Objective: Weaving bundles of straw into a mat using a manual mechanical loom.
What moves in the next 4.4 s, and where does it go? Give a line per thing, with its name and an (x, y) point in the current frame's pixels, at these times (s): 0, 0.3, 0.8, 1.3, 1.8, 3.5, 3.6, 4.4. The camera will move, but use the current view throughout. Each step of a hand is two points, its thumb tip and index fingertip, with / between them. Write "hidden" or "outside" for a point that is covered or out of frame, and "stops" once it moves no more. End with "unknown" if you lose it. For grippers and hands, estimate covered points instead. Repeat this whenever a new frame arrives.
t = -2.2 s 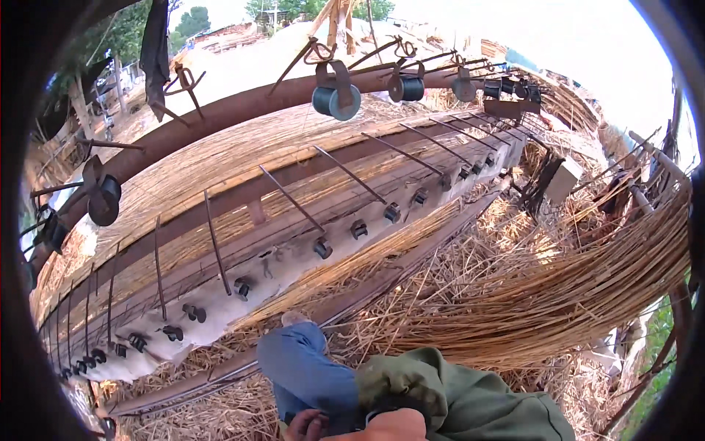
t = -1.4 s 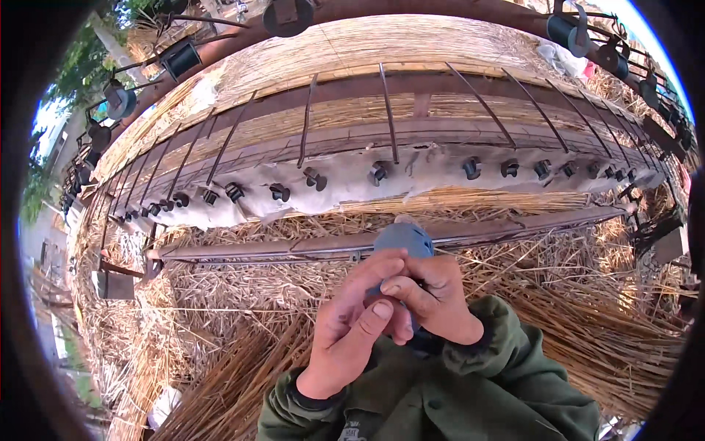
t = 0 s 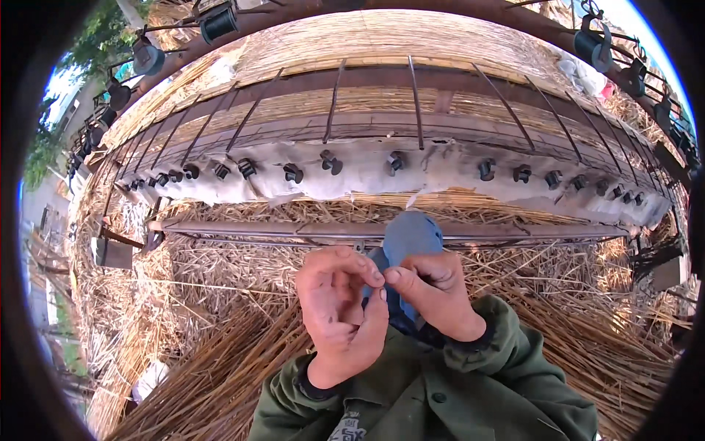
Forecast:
long single straw stalk: hidden hidden hidden hidden (630, 338) (574, 143) (540, 126) hidden
left hand: (379, 297)/(344, 261) (379, 291)/(359, 269) (406, 249)/(405, 216) (411, 256)/(404, 217) (409, 258)/(408, 215) (285, 120)/(299, 126) (287, 110)/(301, 115) (415, 112)/(391, 95)
right hand: (386, 275)/(408, 297) (380, 280)/(395, 289) (510, 276)/(510, 273) (583, 373)/(579, 378) (579, 311)/(573, 309) (590, 172)/(596, 156) (583, 184)/(590, 167) (516, 305)/(515, 306)

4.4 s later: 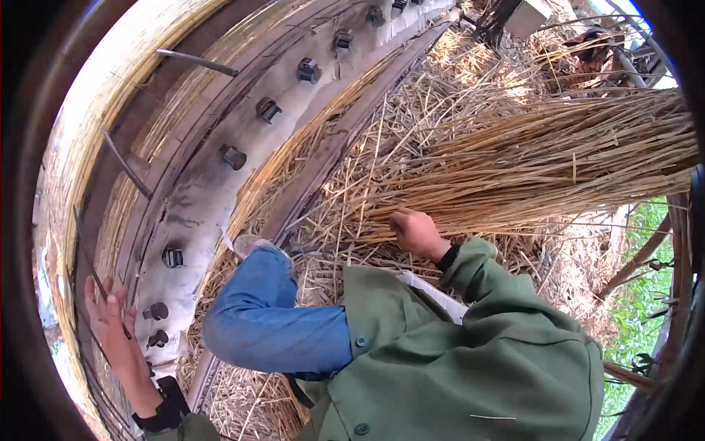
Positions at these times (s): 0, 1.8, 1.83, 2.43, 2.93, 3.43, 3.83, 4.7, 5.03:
thin bunch of straw stalks: hidden (297, 214) (287, 230) (195, 411) (182, 439) outside outside (171, 440) outside
left hand: (105, 290)/(94, 277) (286, 329)/(270, 303) (297, 332)/(283, 305) (184, 415)/(187, 407) (177, 434)/(176, 425) outside/(181, 435) outside (166, 418)/(171, 411) (147, 430)/(152, 431)
right hand: (400, 225)/(400, 225) (488, 178)/(499, 166) (485, 191)/(496, 177) (284, 331)/(266, 321) (252, 341)/(233, 337) (235, 365)/(221, 363) (251, 351)/(233, 344) (200, 395)/(189, 395) (235, 358)/(222, 357)

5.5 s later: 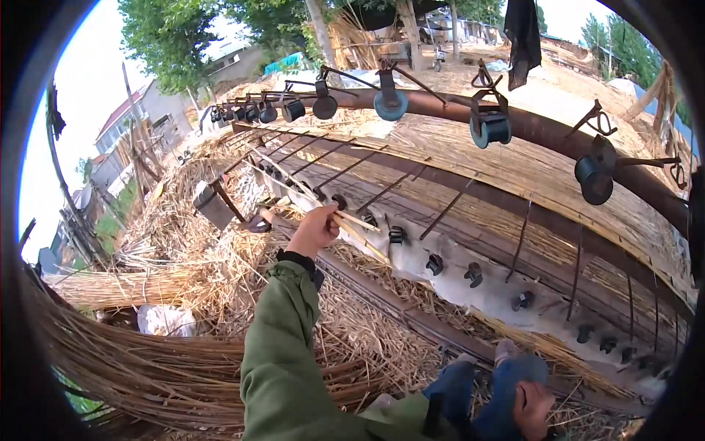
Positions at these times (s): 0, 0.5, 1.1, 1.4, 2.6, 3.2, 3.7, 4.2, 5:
thin bunch of straw stalks: (314, 203) (334, 195) (297, 172) (324, 162) (419, 159) (379, 157) hidden hidden hidden
left hand: (333, 205)/(337, 213) (355, 195)/(359, 201) (310, 174)/(312, 179) (324, 165)/(330, 171) (517, 199)/(513, 203) (379, 192)/(364, 165) (468, 225)/(469, 194) (509, 242)/(517, 225) (549, 319)/(543, 308)
right hand: (520, 388)/(522, 384) (522, 387)/(524, 382) (532, 390)/(535, 385) (534, 389)/(535, 386) (524, 393)/(528, 389) (522, 408)/(526, 402) (519, 401)/(529, 399) (520, 439)/(537, 439) (536, 427)/(532, 428)

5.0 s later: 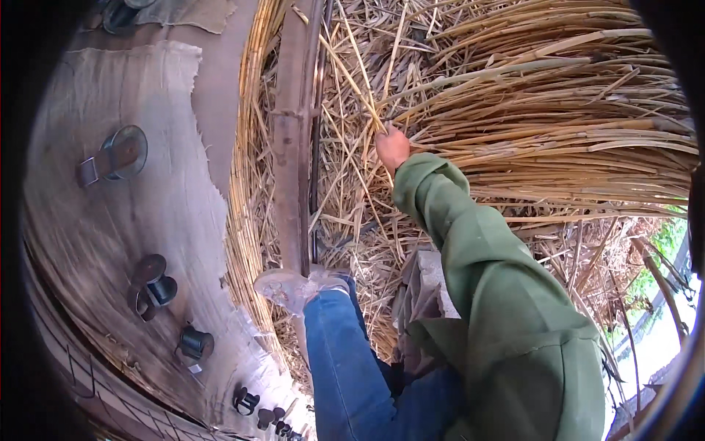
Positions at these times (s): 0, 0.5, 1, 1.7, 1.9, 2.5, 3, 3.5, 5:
handful of straw stalks: (369, 105) (364, 111) (342, 128) (371, 133) (417, 132) (555, 183) (361, 440) outside outside
right hand: (379, 133)/(383, 131) (351, 132)/(372, 128) (327, 152)/(336, 146) (354, 157)/(360, 162) (399, 163)/(396, 173) (494, 262)/(490, 253) outside (412, 440)/outside outside

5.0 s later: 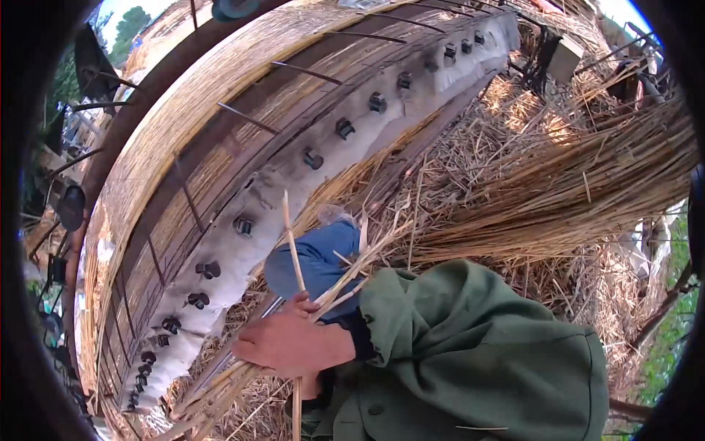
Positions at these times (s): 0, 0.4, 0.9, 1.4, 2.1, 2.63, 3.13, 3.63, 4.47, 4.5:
handful of straw stalks: (281, 336) (321, 313) (281, 321) (260, 348) (266, 351) (288, 340) (292, 338) (288, 334) (297, 320) (296, 320)
short bent straw piece: hidden hidden hidden hidden (303, 295) (397, 180) (312, 264) (316, 375) (362, 200) (353, 209)
left hand: (320, 310)/(315, 303) (305, 316)/(305, 311) (292, 306)/(290, 302) (297, 321)/(287, 317) (299, 325)/(294, 320) (265, 338)/(266, 332) (273, 338)/(271, 332) (286, 324)/(286, 320) (235, 357)/(246, 346) (234, 358)/(244, 347)
right hand: (264, 369)/(250, 346) (341, 328)/(316, 289) (347, 300)/(343, 292) (337, 304)/(332, 296) (323, 286)/(318, 280) (433, 208)/(433, 199) (373, 262)/(371, 260) (352, 339)/(347, 333) (413, 233)/(408, 220) (412, 234)/(405, 222)

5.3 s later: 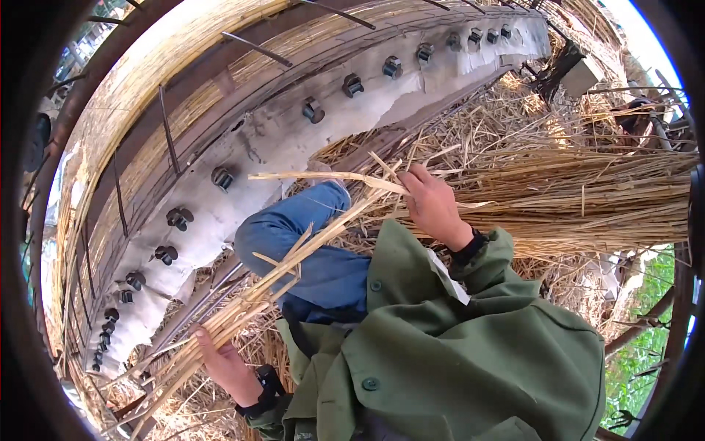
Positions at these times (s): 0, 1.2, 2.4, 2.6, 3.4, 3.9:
handful of straw stalks: (264, 287) (273, 297) (250, 306) (216, 326) (228, 336) (319, 286)
short bent straw piece: (342, 176) (362, 168) (439, 139) hidden hidden hidden
long pale straw stalks: hidden hidden hidden hidden (224, 239) (306, 8)
left hand: (191, 334)/(201, 320) (218, 321)/(222, 311) (206, 342)/(201, 327) (247, 303)/(244, 291) (244, 312)/(244, 307) (240, 313)/(242, 302)
right hand: (411, 192)/(404, 178) (420, 178)/(423, 177) (476, 163)/(483, 149) (407, 196)/(399, 175) (312, 208)/(290, 190) (312, 5)/outside

